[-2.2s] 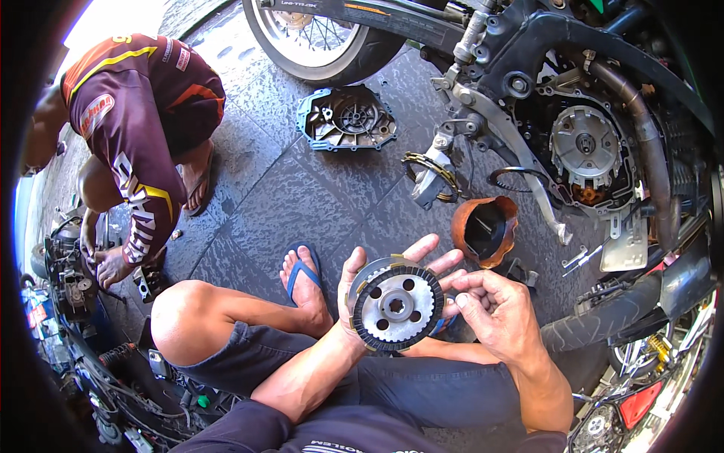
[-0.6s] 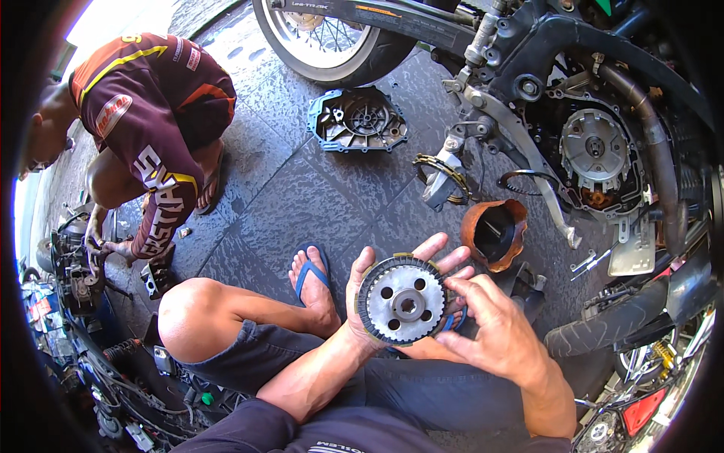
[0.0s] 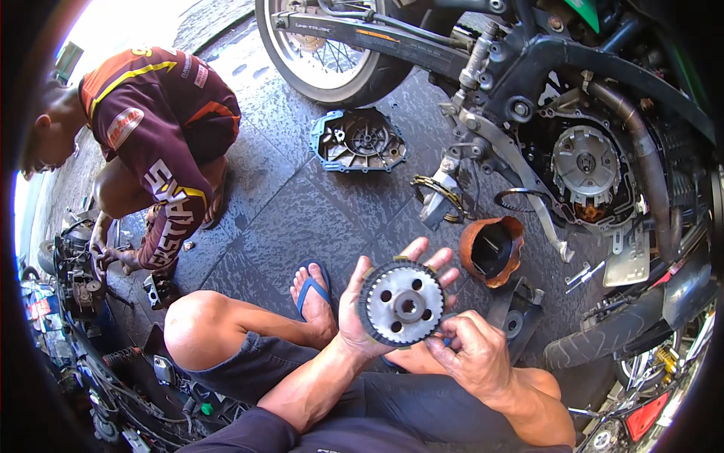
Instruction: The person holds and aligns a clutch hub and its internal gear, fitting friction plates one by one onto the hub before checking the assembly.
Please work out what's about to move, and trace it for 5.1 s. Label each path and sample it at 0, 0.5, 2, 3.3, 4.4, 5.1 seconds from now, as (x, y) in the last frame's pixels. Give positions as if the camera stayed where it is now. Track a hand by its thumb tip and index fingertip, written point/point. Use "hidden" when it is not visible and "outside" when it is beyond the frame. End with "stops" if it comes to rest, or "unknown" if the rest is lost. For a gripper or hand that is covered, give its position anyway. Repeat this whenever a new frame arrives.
silver splined clutch hub: (404, 305) (404, 300) (418, 310) (422, 315) (427, 321) (432, 325)
tabbed clutch friction plate: (402, 304) (403, 300) (416, 310) (421, 314) hidden hidden
smooth steel clutch plate: hidden hidden (561, 243) (564, 254) (427, 318) (430, 323)
left hand: (360, 254)/(429, 241) (354, 258)/(429, 250) (370, 263)/(447, 262) (378, 267)/(454, 266) (382, 269)/(456, 271) (399, 278)/(452, 280)
right hand: (432, 343)/(445, 330) (512, 276)/(519, 272) (573, 245)/(572, 241) (584, 257)/(585, 259) (463, 307)/(464, 314) (419, 365)/(429, 280)

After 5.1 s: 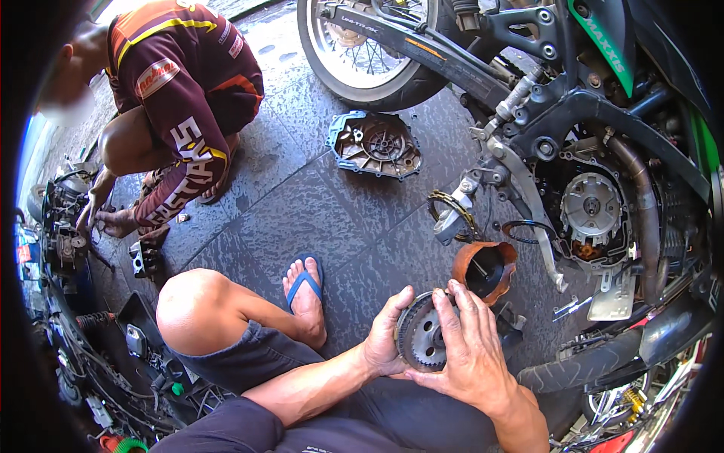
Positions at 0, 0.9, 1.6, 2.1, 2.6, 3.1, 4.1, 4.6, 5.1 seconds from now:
silver splined clutch hub: (430, 334) (434, 333) (451, 338) (461, 343) (460, 340) (458, 335) (452, 327) (448, 332) (455, 329)
smooth steel clutch plate: (432, 332) (480, 331) (499, 342) (466, 339) (463, 338) (461, 333) (473, 330) (452, 326) (456, 328)
left hand: (406, 285)/(453, 294) (416, 299)/(459, 295) (428, 310)/(443, 286) (427, 332)/(453, 294) (426, 330)/(457, 294) (426, 327)/(453, 292) (418, 317)/(445, 287) stops
right hand: (414, 371)/(439, 290) (445, 383)/(490, 279) (464, 388)/(515, 293) (445, 376)/(476, 294) (443, 373)/(472, 293) (434, 369)/(478, 288) (446, 374)/(496, 285) (492, 324)/(475, 306) (485, 306)/(486, 305)

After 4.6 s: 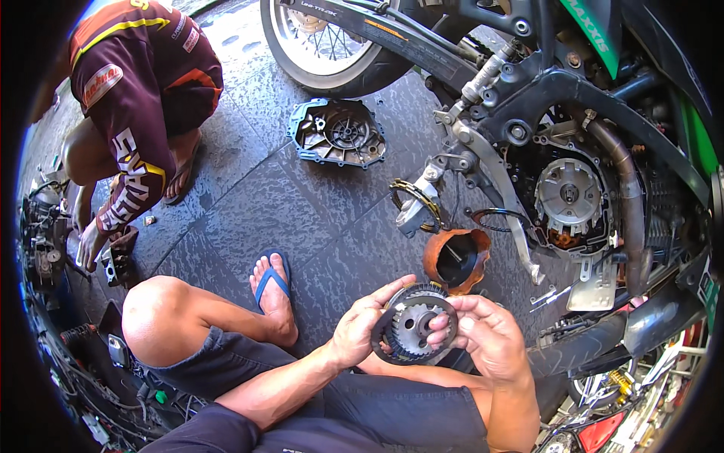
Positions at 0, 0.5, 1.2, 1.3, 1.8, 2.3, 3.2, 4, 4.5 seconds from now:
silver splined clutch hub: (417, 328) (425, 325) (425, 328) (425, 328) (421, 326) (404, 312) (396, 298) (393, 302) (396, 305)
smooth steel clutch plate: (421, 324) (426, 324) (425, 327) (425, 327) (419, 324) (403, 311) (393, 297) (391, 301) (393, 303)
tabbed clutch friction plate: hidden hidden hidden hidden hidden hidden (427, 233) (424, 286) (413, 295)
left hand: (386, 317)/(411, 279) (386, 315)/(414, 282) (385, 316)/(414, 282) (385, 317)/(415, 283) (385, 317)/(412, 282) (367, 301)/(394, 271) (351, 286)/(382, 256) stops
right hand: (463, 321)/(445, 302) (456, 301)/(457, 299) (406, 373)/(438, 291) (407, 371)/(438, 292) (409, 365)/(438, 289) (455, 254)/(463, 244) (455, 248)/(464, 247) (468, 285)/(467, 276) (460, 292)/(450, 289)

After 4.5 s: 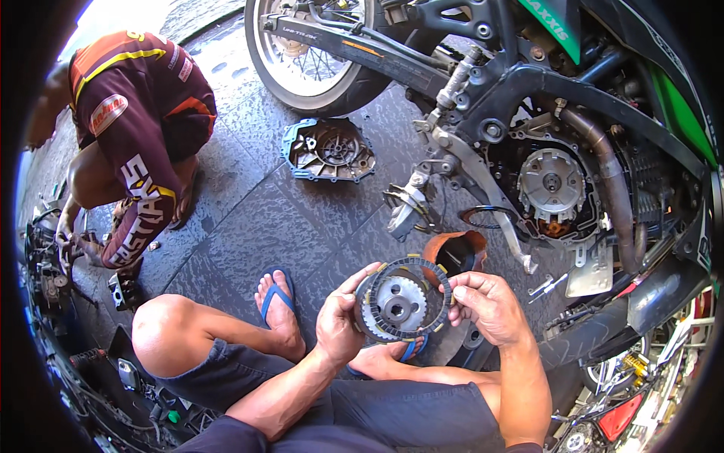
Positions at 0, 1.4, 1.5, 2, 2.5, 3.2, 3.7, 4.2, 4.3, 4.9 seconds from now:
tabbed clutch friction plate: (411, 297) (393, 307) (393, 306) stops
right hand: (456, 289)/(445, 288) (454, 317)/(445, 306) (453, 318)/(443, 306) (450, 328)/(439, 320) (450, 319)/(439, 302) (431, 341)/(425, 331) (428, 342)/(424, 333) (413, 352)/(410, 342) (412, 353)/(409, 343) (420, 343)/(435, 326)

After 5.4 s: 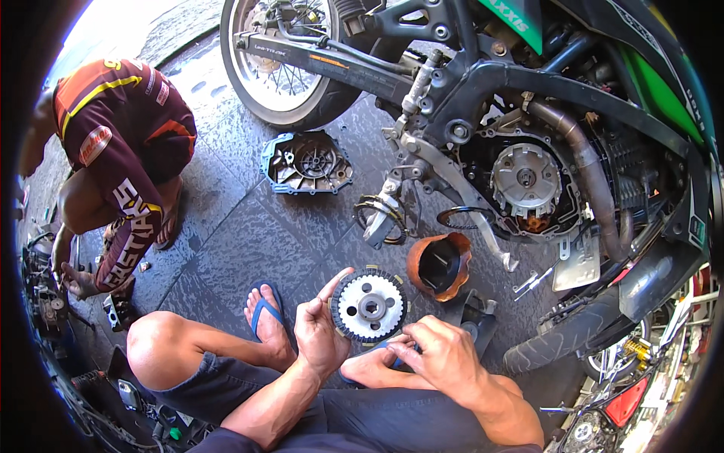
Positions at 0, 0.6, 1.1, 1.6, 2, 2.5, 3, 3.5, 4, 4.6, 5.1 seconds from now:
silver splined clutch hub: (370, 307) (374, 307) (379, 308) (381, 312) (386, 316) (391, 317) (392, 323) stops
tabbed clutch friction plate: (369, 306) (373, 305) (378, 307) (379, 311) (385, 315) hidden hidden hidden hidden hidden hidden
smooth steel clutch plate: hidden hidden (476, 219) (497, 276) (419, 295) (387, 318) (390, 322) stops
left hand: (317, 297)/(351, 269) (324, 297)/(358, 270) (328, 300)/(361, 270) (332, 301)/(366, 275) (338, 306)/(370, 279) (343, 308)/(372, 282) (346, 311)/(374, 284) (350, 314)/(376, 284) unknown
right hand: (401, 339)/(414, 332) (473, 207)/(474, 200) (497, 223)/(502, 219) (520, 266)/(512, 275) (432, 325)/(436, 307) (375, 364)/(378, 337) (388, 369)/(412, 290) stops

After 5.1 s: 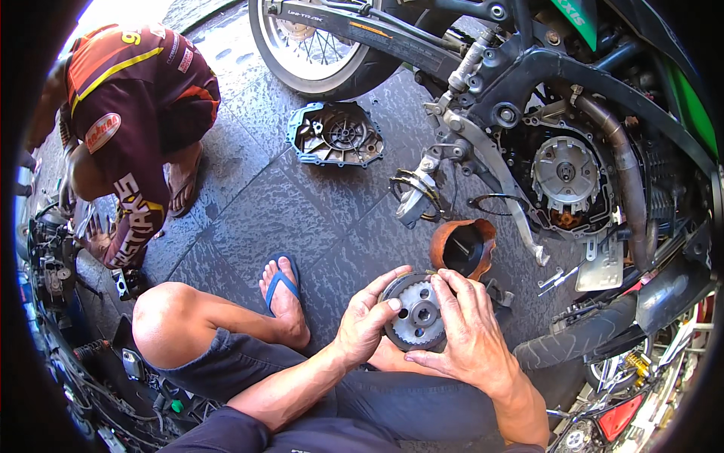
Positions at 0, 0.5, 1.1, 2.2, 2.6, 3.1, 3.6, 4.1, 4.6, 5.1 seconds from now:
silver splined clutch hub: (419, 313) (416, 310) (395, 285) stops
smooth steel clutch plate: (417, 311) (415, 309) (393, 284) (391, 283) hidden hidden hidden hidden hidden hidden
tabbed clutch friction plate: hidden hidden (418, 194) (400, 286) stops
left hand: (399, 303)/(407, 270) (389, 297)/(404, 268) (350, 269)/(374, 250) (339, 265)/(375, 250) (345, 270)/(377, 250) stops
right hand: (412, 357)/(438, 277) (414, 350)/(438, 279) (435, 211)/(447, 198) (428, 317)/(429, 311) (446, 318)/(450, 306) (414, 338)/(433, 322) (416, 331)/(431, 323) (414, 330)/(429, 321) (518, 230)/(523, 220) (515, 213)/(517, 208)

